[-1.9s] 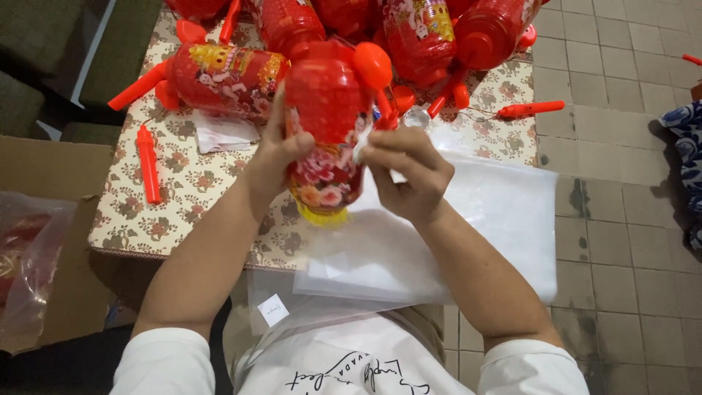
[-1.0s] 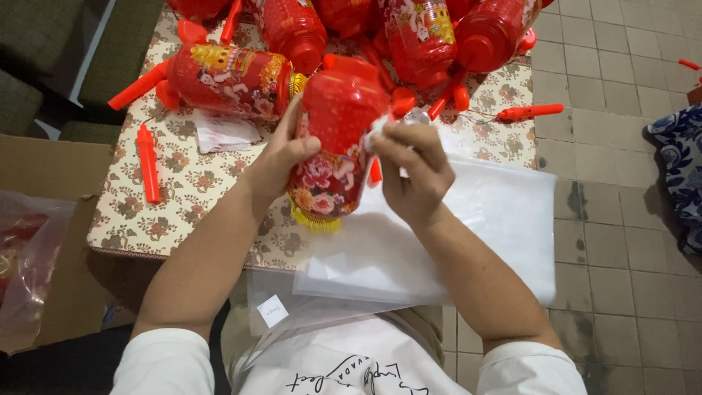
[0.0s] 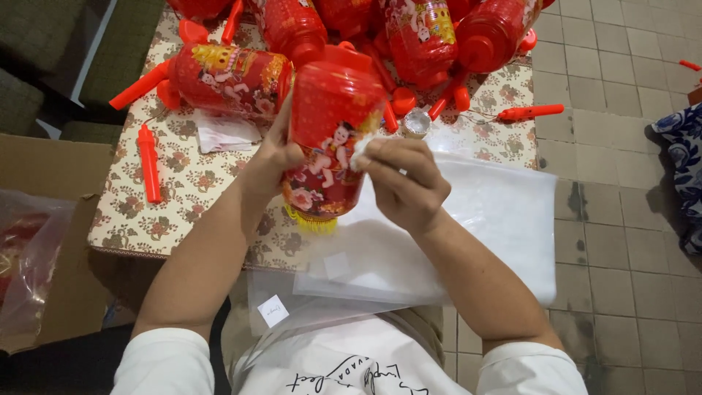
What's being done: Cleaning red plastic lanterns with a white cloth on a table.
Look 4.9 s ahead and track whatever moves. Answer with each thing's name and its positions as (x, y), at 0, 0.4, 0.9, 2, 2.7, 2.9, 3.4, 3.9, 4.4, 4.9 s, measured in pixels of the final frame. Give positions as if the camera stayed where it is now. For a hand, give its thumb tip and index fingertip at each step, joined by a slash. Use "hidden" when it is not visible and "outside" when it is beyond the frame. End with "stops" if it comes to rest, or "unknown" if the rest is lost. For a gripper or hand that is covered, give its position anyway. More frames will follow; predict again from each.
red plastic lantern with yellow fringe: (331, 134) (353, 148) (351, 160) (308, 126) (339, 148) (338, 149) (309, 127) (330, 141) (321, 137) (336, 147)
crumpled white cloth: (361, 154) (391, 123) (395, 119) (331, 186) (379, 130) (379, 130) (340, 171) (353, 155) (362, 143) (379, 131)
left hand: (306, 157)/(312, 80) (344, 195)/(336, 101) (343, 199)/(341, 111) (285, 116)/(296, 69) (325, 156)/(333, 103) (333, 161)/(320, 81) (294, 124)/(295, 70) (317, 147)/(319, 83) (310, 134)/(308, 79) (324, 150)/(318, 92)
right hand: (364, 159)/(356, 164) (392, 127)/(389, 129) (403, 128)/(404, 120) (341, 199)/(333, 200) (379, 138)/(381, 138) (377, 140)/(385, 131) (344, 181)/(344, 178) (354, 164)/(351, 164) (361, 150)/(365, 146) (380, 140)/(384, 137)

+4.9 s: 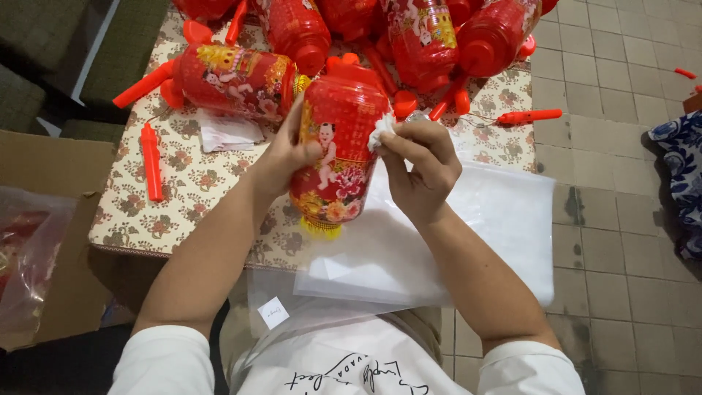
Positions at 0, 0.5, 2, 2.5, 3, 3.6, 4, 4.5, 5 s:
red plastic lantern with yellow fringe: (339, 147) (316, 120) (321, 122) (342, 149) (336, 151) (320, 140) (337, 158) (338, 158) (311, 134)
crumpled white cloth: (382, 132) (341, 174) (342, 181) (383, 124) (382, 120) (343, 169) (381, 124) (381, 124) (344, 184)
left hand: (327, 149)/(321, 93) (300, 121)/(288, 56) (316, 138)/(287, 51) (333, 163)/(332, 78) (337, 167)/(325, 88) (310, 123)/(309, 64) (336, 170)/(330, 86) (335, 171)/(326, 89) (301, 126)/(305, 76)
right hand: (383, 141)/(387, 138) (344, 185)/(342, 181) (357, 184)/(341, 191) (387, 135)/(387, 132) (385, 131)/(386, 120) (352, 171)/(345, 179) (387, 134)/(382, 128) (387, 132)/(385, 117) (356, 185)/(343, 188)

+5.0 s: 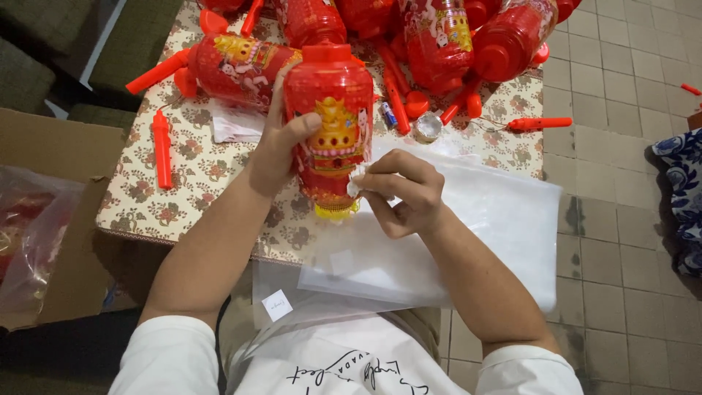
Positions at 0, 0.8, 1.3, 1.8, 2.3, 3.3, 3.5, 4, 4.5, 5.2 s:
red plastic lantern with yellow fringe: (329, 127) (334, 136) (345, 150) (333, 134) (351, 157) (341, 139) (344, 140) (347, 140) (345, 141) (323, 106)
crumpled white cloth: (358, 180) (359, 177) (383, 145) (354, 173) (386, 137) (376, 142) (383, 138) (376, 145) (389, 130) (352, 166)
left hand: (321, 119)/(327, 70) (317, 119)/(337, 84) (333, 142)/(345, 88) (313, 116)/(326, 70) (360, 157)/(361, 91) (328, 124)/(339, 71) (330, 130)/(341, 71) (340, 148)/(334, 73) (330, 134)/(345, 73) (286, 88)/(315, 63)
right hand: (369, 181)/(357, 184) (376, 180)/(358, 182) (391, 158)/(389, 143) (368, 175)/(360, 172) (397, 144)/(394, 138) (382, 152)/(380, 146) (391, 144)/(388, 139) (378, 154)/(381, 150) (395, 140)/(395, 133) (359, 169)/(353, 171)

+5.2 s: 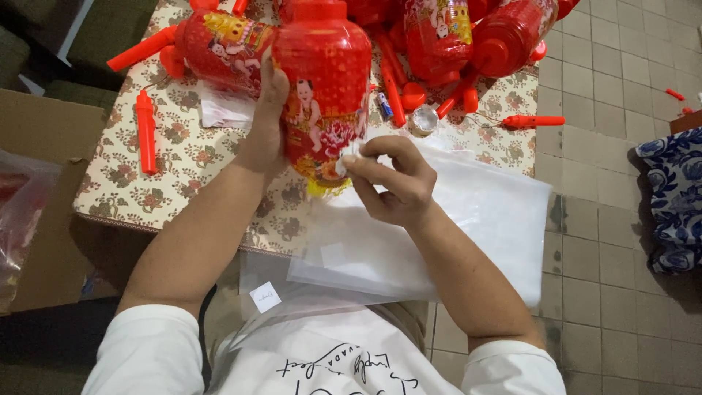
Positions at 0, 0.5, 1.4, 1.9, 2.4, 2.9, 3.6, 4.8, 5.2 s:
red plastic lantern with yellow fringe: (321, 94) (332, 89) (318, 71) (308, 63) (312, 66) (308, 63) (310, 60) (312, 63) (319, 65)
crumpled white cloth: (349, 158) (374, 133) (373, 127) (369, 129) (377, 132) (379, 136) (379, 130) (381, 137) (370, 135)
left hand: (283, 73)/(313, 48) (328, 118)/(334, 70) (315, 118)/(327, 70) (314, 100)/(324, 46) (306, 99)/(316, 41) (298, 93)/(304, 37) (282, 95)/(314, 64) (280, 87)/(323, 55) (313, 112)/(324, 57)
right hand: (355, 161)/(350, 163) (380, 140)/(378, 133) (378, 140)/(376, 125) (380, 140)/(368, 132) (380, 138)/(379, 117) (383, 141)/(383, 125) (378, 137)/(373, 129) (378, 143)/(384, 128) (373, 146)/(364, 135)

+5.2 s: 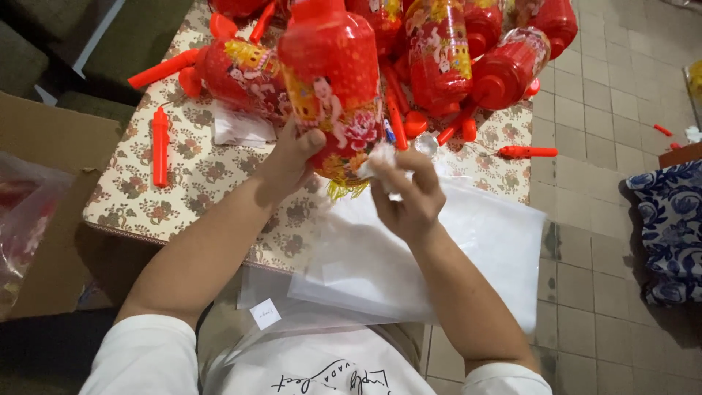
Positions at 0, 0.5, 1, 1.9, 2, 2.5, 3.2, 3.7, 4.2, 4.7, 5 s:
crumpled white cloth: (377, 160) (378, 163) (383, 166) (397, 156) (394, 157) (390, 158) (393, 152) (395, 147) (382, 159) (399, 141) (390, 148)
left hand: (325, 137)/(337, 87) (325, 143)/(328, 88) (313, 125)/(327, 83) (352, 151)/(329, 88) (336, 157)/(336, 85) (338, 156)/(329, 88) (338, 145)/(334, 82) (335, 148)/(335, 86) (331, 147)/(333, 84) (335, 157)/(335, 97) (342, 149)/(331, 84)
right hand: (379, 171)/(372, 160) (377, 173)/(372, 162) (378, 171)/(385, 159) (391, 159)/(399, 147) (385, 164)/(396, 152) (381, 164)/(388, 153) (391, 158)/(395, 139) (397, 154)/(397, 131) (383, 164)/(381, 147) (402, 149)/(398, 127) (392, 158)/(390, 137)

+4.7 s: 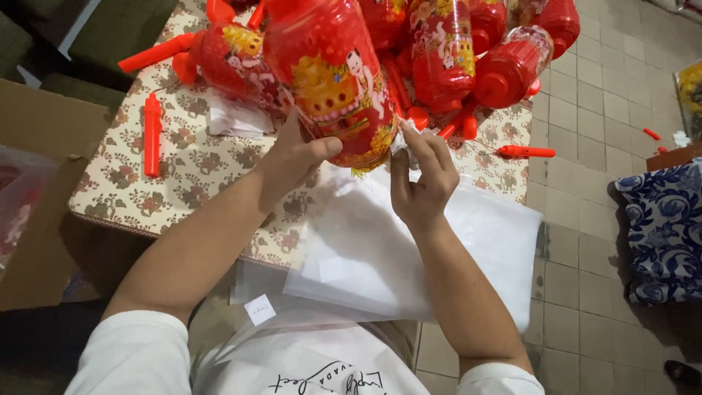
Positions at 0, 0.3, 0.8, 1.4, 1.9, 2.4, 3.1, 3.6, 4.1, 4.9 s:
crumpled white cloth: (401, 138) (392, 146) (395, 150) (406, 147) (401, 141) (399, 145) (397, 152) (385, 160) (403, 145) (382, 167)
left hand: (336, 154)/(336, 91) (343, 146)/(333, 78) (336, 145)/(334, 76) (332, 154)/(329, 88) (328, 140)/(327, 83) (326, 133)/(338, 82) (317, 142)/(334, 104) (326, 133)/(345, 77) (335, 138)/(343, 93) (322, 129)/(344, 81)
right hand: (404, 147)/(401, 124) (394, 156)/(393, 134) (398, 154)/(396, 130) (403, 152)/(407, 129) (400, 156)/(403, 142) (397, 159)/(400, 144) (391, 161)/(397, 153) (386, 166)/(385, 158) (401, 156)/(404, 145) (380, 171)/(375, 170)

